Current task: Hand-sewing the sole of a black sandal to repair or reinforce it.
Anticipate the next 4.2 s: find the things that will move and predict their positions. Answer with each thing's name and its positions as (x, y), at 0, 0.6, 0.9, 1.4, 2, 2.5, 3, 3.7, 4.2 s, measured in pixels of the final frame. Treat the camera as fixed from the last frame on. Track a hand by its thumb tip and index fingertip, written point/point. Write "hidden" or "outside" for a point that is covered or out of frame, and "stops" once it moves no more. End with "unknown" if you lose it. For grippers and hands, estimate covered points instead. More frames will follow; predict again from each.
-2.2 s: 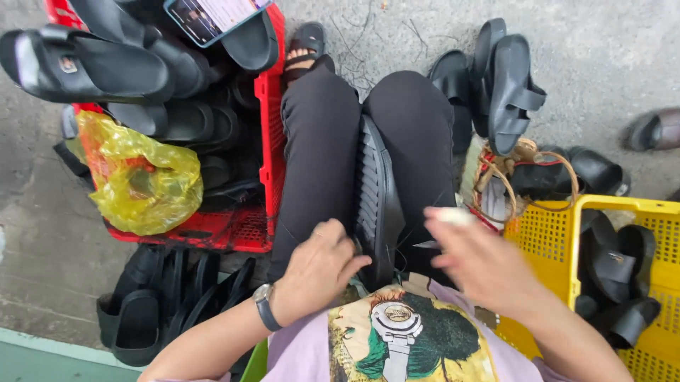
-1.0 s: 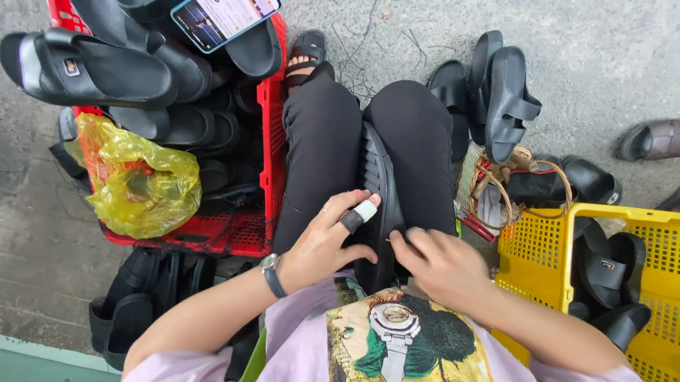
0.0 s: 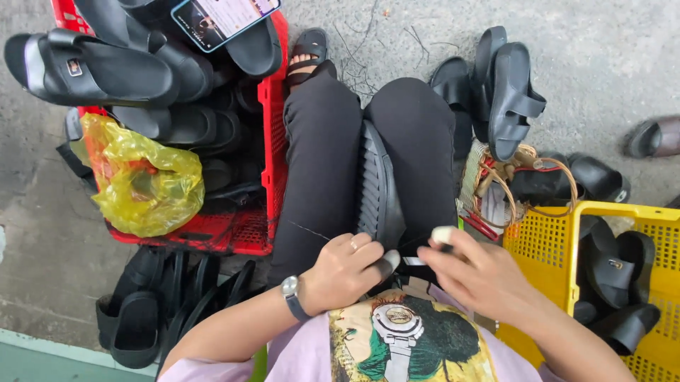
sewing awl: (423, 260) (416, 249) (421, 263) (426, 241) (399, 235) (424, 257) (433, 256) (440, 266) (446, 274)
black sewing thread: (312, 231) (303, 232) (302, 220) (300, 197) (299, 232) (311, 227) (309, 224) (425, 229) (407, 249)
left hand: (390, 260)/(386, 259) (372, 259)/(366, 256) (347, 152)/(369, 173) (371, 247)/(373, 195) (367, 265)/(374, 244) (390, 245)/(402, 235) (387, 255)/(382, 252) (385, 261)/(380, 252) (366, 203)/(389, 226)
right hand: (445, 265)/(421, 250) (431, 264)/(422, 222) (410, 259)/(399, 252) (424, 249)/(399, 228) (402, 247)/(402, 226) (449, 256)/(426, 241) (454, 246)/(438, 222) (530, 223)/(526, 212) (424, 262)/(410, 256)

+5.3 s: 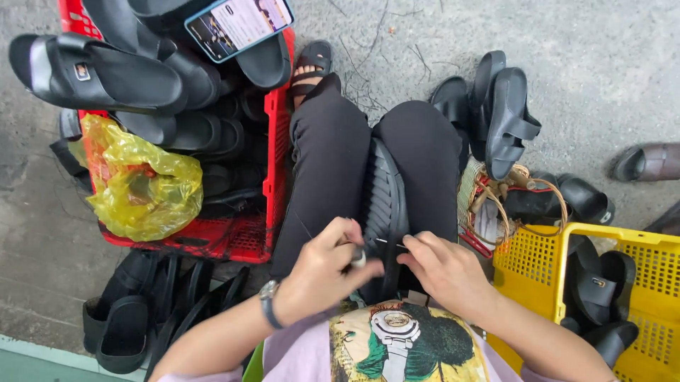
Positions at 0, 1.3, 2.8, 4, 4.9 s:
sewing awl: (402, 245) (418, 276) (399, 234) (451, 274) (386, 228)
black sewing thread: (306, 228) hidden hidden hidden (314, 198)
left hand: (379, 274)/(362, 260) (378, 254)/(372, 258) (373, 248)/(377, 228) (371, 206)/(390, 208) (384, 246)/(378, 206)
right hand: (406, 257)/(406, 238) (423, 278)/(420, 242) (408, 247)/(406, 227) (427, 270)/(416, 259) (411, 242)/(404, 225)

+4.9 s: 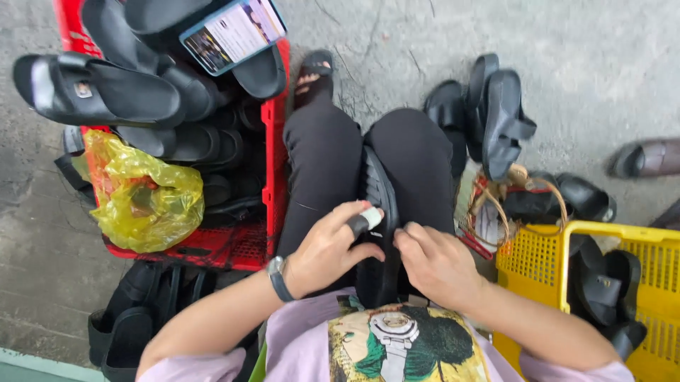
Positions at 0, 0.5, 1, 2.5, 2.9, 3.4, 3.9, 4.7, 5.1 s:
sewing awl: (382, 236) (394, 238) (408, 261) (386, 228) (396, 232) (412, 248) (426, 244) (429, 225) (423, 228)
black sewing thread: (310, 208) (310, 218) (309, 228) (305, 197) (310, 208) (315, 221) (439, 190) hidden hidden
left hand: (381, 253)/(373, 215) (374, 250)/(373, 233) (380, 266)/(375, 267) (387, 243)/(351, 230) (372, 239)/(370, 222) (386, 250)/(383, 251) (373, 256)/(350, 238) (349, 186)/(339, 166) (376, 242)/(374, 201)
right hand: (407, 248)/(399, 232) (423, 256)/(410, 231) (436, 269)/(430, 261) (405, 234)/(394, 222) (403, 245)/(404, 226) (432, 257)/(412, 239) (436, 257)/(427, 217) (426, 232)/(394, 215) (424, 239)/(396, 216)

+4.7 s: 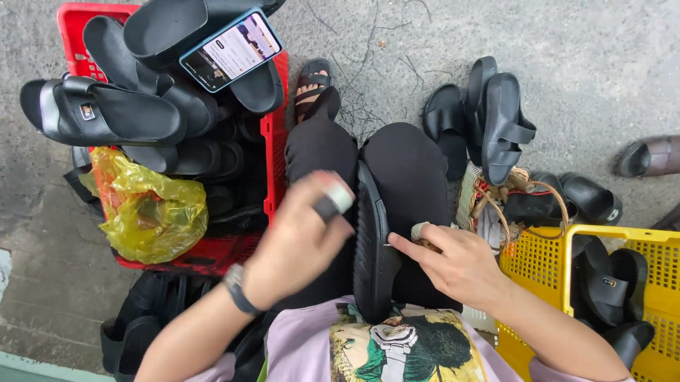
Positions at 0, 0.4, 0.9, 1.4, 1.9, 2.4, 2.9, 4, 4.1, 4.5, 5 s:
sewing awl: (423, 244) (417, 246) (399, 249) (422, 266) (444, 256) (423, 266) (418, 247) (465, 238) (469, 237) (457, 251) (441, 271)
black sewing thread: hidden hidden hidden (309, 234) (429, 223) (366, 218) (305, 212) (306, 234) (306, 236) (413, 249) hidden
left hand: (342, 209)/(332, 191) (372, 261)/(368, 222) (365, 266)/(373, 246) (383, 262)/(390, 253) (371, 272)/(353, 254) (345, 139)/(348, 185) (366, 265)/(359, 225) (381, 260)/(376, 234) (387, 260)/(393, 233) (373, 269)/(371, 273) (360, 232)/(378, 236)
right hand: (420, 250)/(388, 235) (420, 256)/(390, 235) (401, 259)/(402, 241) (448, 271)/(421, 255) (438, 269)/(438, 229) (409, 259)/(393, 257) (418, 252)/(391, 236) (439, 255)/(410, 232) (460, 263)/(424, 239) (459, 262)/(452, 256) (423, 268)/(409, 258)

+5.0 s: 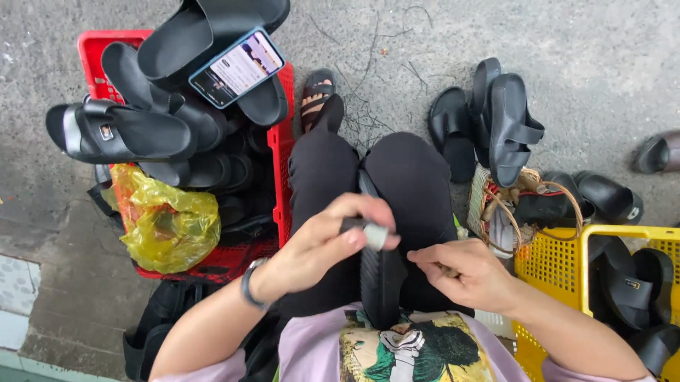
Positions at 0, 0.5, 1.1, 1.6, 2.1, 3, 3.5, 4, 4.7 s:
black sandal with ribbed sole: (380, 250) (380, 244) (376, 247) (368, 239) (375, 275) (385, 282) (391, 282) (388, 281) (383, 279)
sewing awl: (446, 271) (428, 242) hidden hidden (404, 264) (419, 301) (425, 301) (432, 300) (430, 272)
black sewing thread: hidden hidden (299, 223) hidden hidden (317, 279) (428, 260) (378, 250) (311, 237)
left hand: (361, 231)/(380, 236) (303, 186)/(303, 167) (379, 265)/(366, 221) (388, 279)/(372, 258) (384, 279)/(348, 270) (386, 298)/(399, 297) (387, 301)/(375, 285) (367, 217)/(391, 221) (388, 283)/(362, 265)
right hand: (428, 268)/(413, 258) (430, 251)/(398, 233) (410, 255)/(392, 234) (410, 271)/(400, 254) (406, 269)/(397, 255) (447, 306)/(420, 289) (517, 285)/(517, 271) (417, 292)/(404, 290) (434, 279)/(398, 263)

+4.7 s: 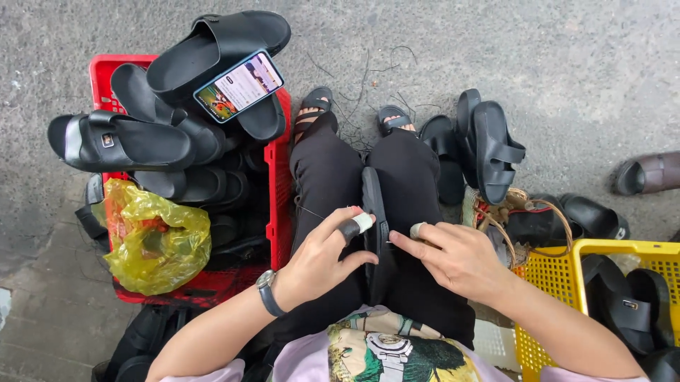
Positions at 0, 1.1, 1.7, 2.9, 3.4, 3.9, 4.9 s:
black sandal with ribbed sole: (376, 236) (378, 218) (375, 230) (374, 235) (374, 230) (375, 230) (370, 228)
sewing awl: (419, 242) hidden hidden (424, 241) (378, 238) hidden hidden
black sewing thread: (310, 210) hidden (413, 196) hidden hidden hidden (314, 241)
left hand: (380, 253)/(357, 236) (384, 250)/(381, 240) (380, 270)/(375, 266) (376, 259)/(369, 215) (381, 260)/(354, 239) (383, 256)/(375, 235) (389, 266)/(375, 265)
right hand: (423, 249)/(390, 234) (454, 258)/(425, 230) (516, 258)/(508, 236) (422, 247)/(386, 235) (402, 249)/(388, 232) (426, 252)/(399, 229) (454, 262)/(449, 252)

